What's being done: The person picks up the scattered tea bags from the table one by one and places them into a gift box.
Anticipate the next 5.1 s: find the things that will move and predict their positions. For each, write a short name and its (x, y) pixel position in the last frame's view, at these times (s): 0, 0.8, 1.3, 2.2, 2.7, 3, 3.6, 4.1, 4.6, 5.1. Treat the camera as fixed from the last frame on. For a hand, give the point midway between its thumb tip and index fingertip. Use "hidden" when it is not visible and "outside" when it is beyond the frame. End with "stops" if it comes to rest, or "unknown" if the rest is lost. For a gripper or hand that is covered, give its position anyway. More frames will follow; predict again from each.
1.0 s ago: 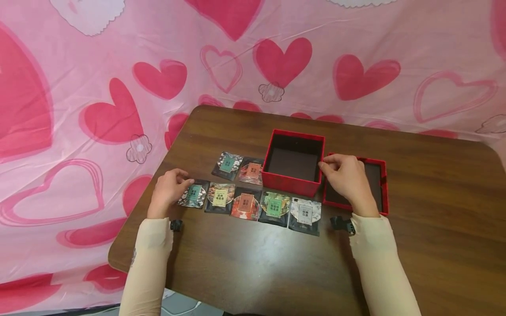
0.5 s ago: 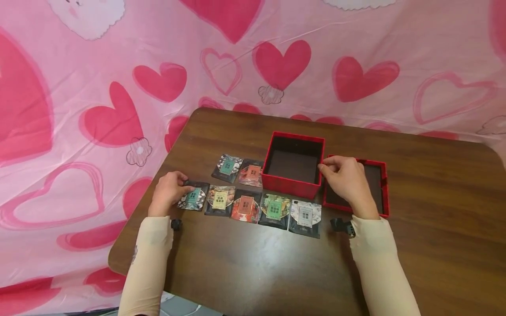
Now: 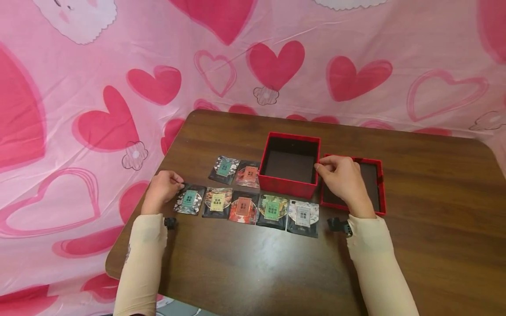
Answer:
teal-label tea bag: (190, 199) (189, 192) (207, 182) (241, 162) (260, 158) (274, 158) (281, 159) (280, 172) stops
left hand: (179, 186) (179, 179) (198, 168) (233, 146) (253, 142) (266, 142) (272, 143) (260, 144) (248, 152) (233, 164)

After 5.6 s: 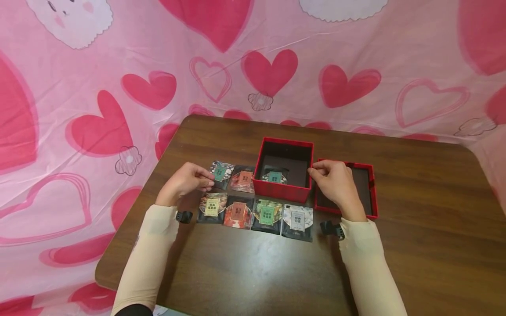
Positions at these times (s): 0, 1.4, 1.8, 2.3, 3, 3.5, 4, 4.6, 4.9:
yellow-label tea bag: (212, 207) (212, 208) (211, 206) (212, 205) (214, 198) (222, 185) (232, 175) (247, 167) (256, 164)
left hand: (212, 183) (204, 194) (204, 193) (202, 191) (204, 184) (212, 171) (222, 161) (237, 153) (247, 149)

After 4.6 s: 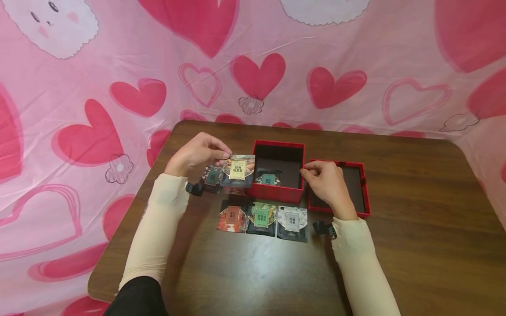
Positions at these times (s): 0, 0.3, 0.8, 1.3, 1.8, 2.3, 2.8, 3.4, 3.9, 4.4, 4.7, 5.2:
yellow-label tea bag: (238, 170) (247, 167) (266, 163) (271, 162) (269, 177) stops
left hand: (229, 157) (239, 153) (257, 149) (261, 148) (256, 151) (250, 155) (239, 167) (230, 184) (229, 197) (225, 206) stops

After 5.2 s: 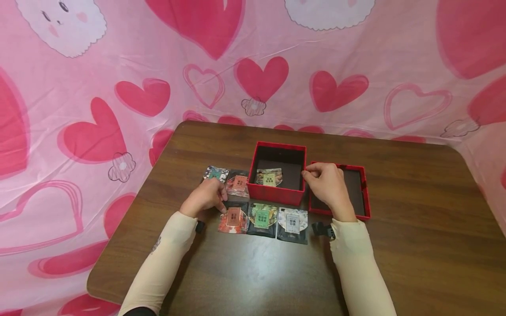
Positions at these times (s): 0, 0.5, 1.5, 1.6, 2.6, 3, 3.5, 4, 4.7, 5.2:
red-orange tea bag: (233, 218) (232, 216) (232, 209) (233, 206) (245, 187) (255, 176) (267, 167) (272, 175) stops
left hand: (225, 208) (223, 203) (225, 191) (225, 188) (237, 169) (245, 160) (258, 150) (260, 148) (248, 158) (243, 174)

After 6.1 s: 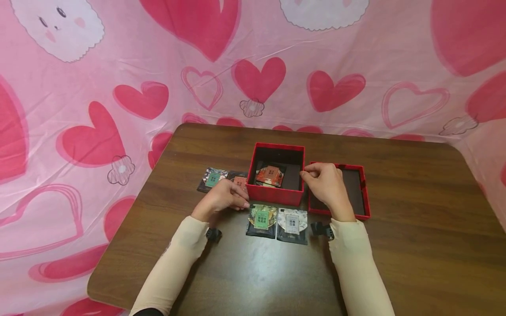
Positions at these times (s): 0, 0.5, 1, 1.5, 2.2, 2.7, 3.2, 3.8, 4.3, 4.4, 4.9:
green-label tea bag: (262, 220) (262, 221) (257, 222) (257, 222) (257, 224) (255, 222) (256, 221) (256, 200) (262, 176) (264, 171) (269, 161)
left hand: (249, 204) (252, 211) (250, 211) (249, 214) (250, 213) (249, 209) (252, 206) (251, 185) (255, 161) (257, 156) (262, 147)

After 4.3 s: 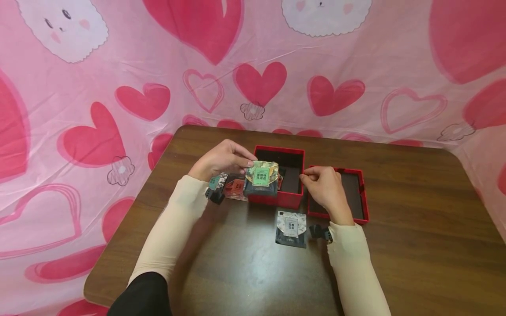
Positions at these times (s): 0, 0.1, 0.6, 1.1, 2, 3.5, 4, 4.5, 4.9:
green-label tea bag: (262, 178) (264, 173) (269, 164) (270, 179) stops
left hand: (255, 163) (257, 159) (262, 150) (255, 154) (255, 175) (282, 227) stops

